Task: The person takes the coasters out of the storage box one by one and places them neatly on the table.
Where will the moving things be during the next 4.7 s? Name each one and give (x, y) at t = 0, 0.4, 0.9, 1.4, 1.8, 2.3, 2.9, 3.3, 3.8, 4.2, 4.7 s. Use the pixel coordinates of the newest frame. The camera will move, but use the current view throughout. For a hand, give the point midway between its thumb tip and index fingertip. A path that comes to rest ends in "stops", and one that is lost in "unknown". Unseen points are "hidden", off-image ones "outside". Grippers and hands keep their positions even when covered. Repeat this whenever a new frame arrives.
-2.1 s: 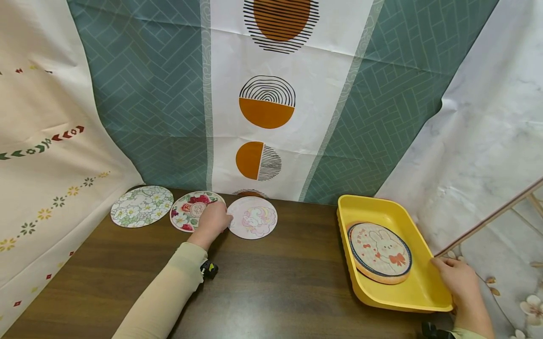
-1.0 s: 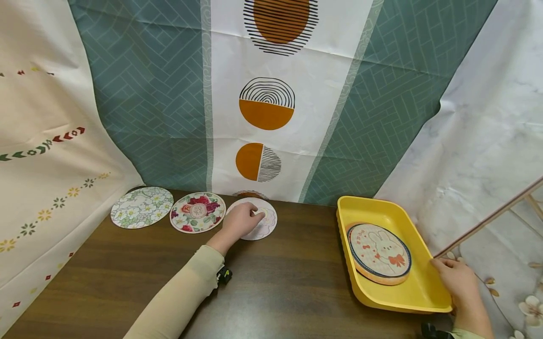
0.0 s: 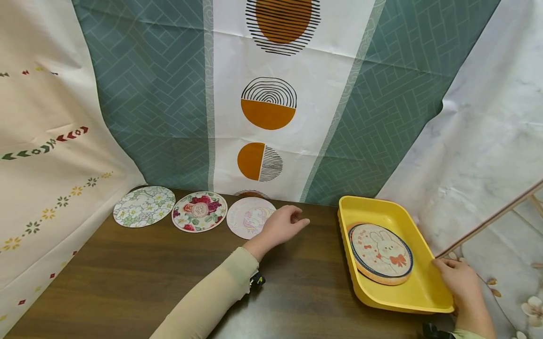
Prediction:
left hand: (303, 218) (316, 221) (334, 227) (349, 233) (360, 236) (367, 241) (374, 251) (372, 256) stops

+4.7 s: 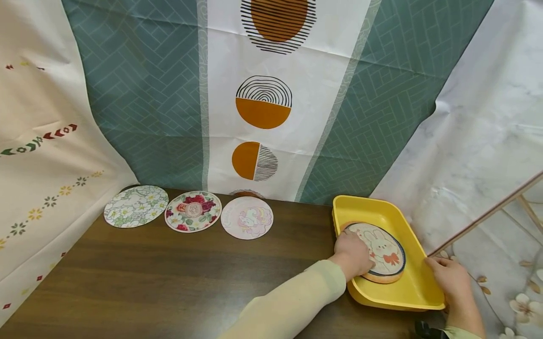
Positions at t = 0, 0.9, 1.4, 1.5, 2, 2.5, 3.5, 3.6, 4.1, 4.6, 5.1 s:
left hand: (364, 257) (360, 253) (362, 243) (362, 241) (360, 240) (358, 243) (365, 245) (367, 245) (365, 244) (364, 236) (355, 229)

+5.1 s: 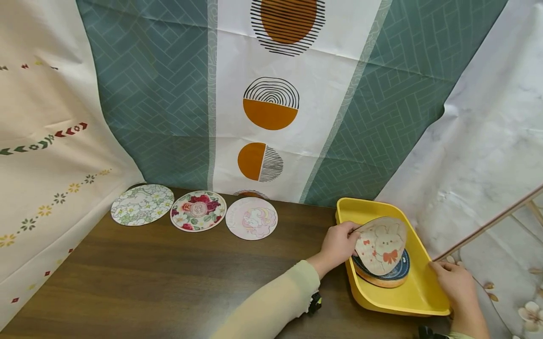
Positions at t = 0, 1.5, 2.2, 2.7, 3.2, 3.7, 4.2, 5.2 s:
pink bunny coaster: (380, 246) (337, 237) (306, 232) (284, 229) (258, 224) (229, 222) (198, 223) (142, 237)
left hand: (360, 232) (311, 230) (281, 224) (259, 223) (232, 220) (201, 220) (171, 224) (114, 240)

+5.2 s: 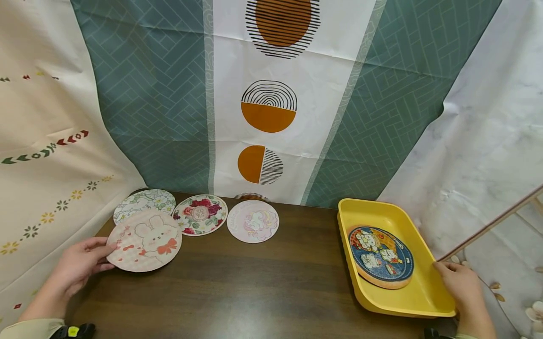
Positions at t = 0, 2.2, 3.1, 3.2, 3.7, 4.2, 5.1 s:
pink bunny coaster: (144, 241) hidden hidden hidden (108, 265) stops

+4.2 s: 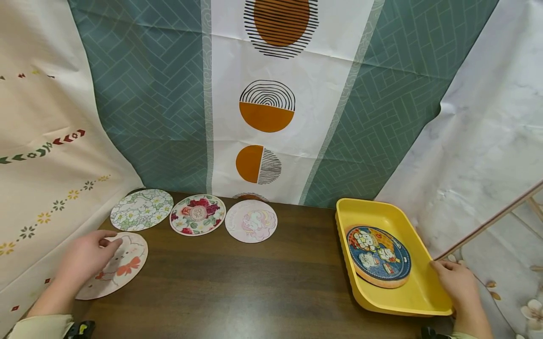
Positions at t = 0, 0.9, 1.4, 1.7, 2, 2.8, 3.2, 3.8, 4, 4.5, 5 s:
left hand: (114, 237) (177, 216) (204, 213) (216, 214) (227, 213) (267, 219) (290, 221) (318, 226) (325, 228) (343, 232) (357, 235)

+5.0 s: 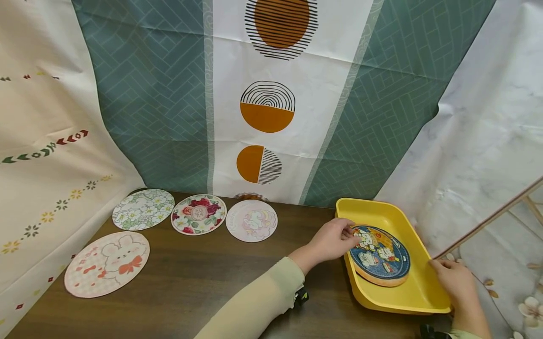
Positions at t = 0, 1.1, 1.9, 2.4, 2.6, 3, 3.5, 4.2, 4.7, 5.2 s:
left hand: (356, 234) (368, 257) (361, 261) (361, 257) (362, 258) (360, 261) (365, 246) (363, 239) (363, 249) (364, 249)

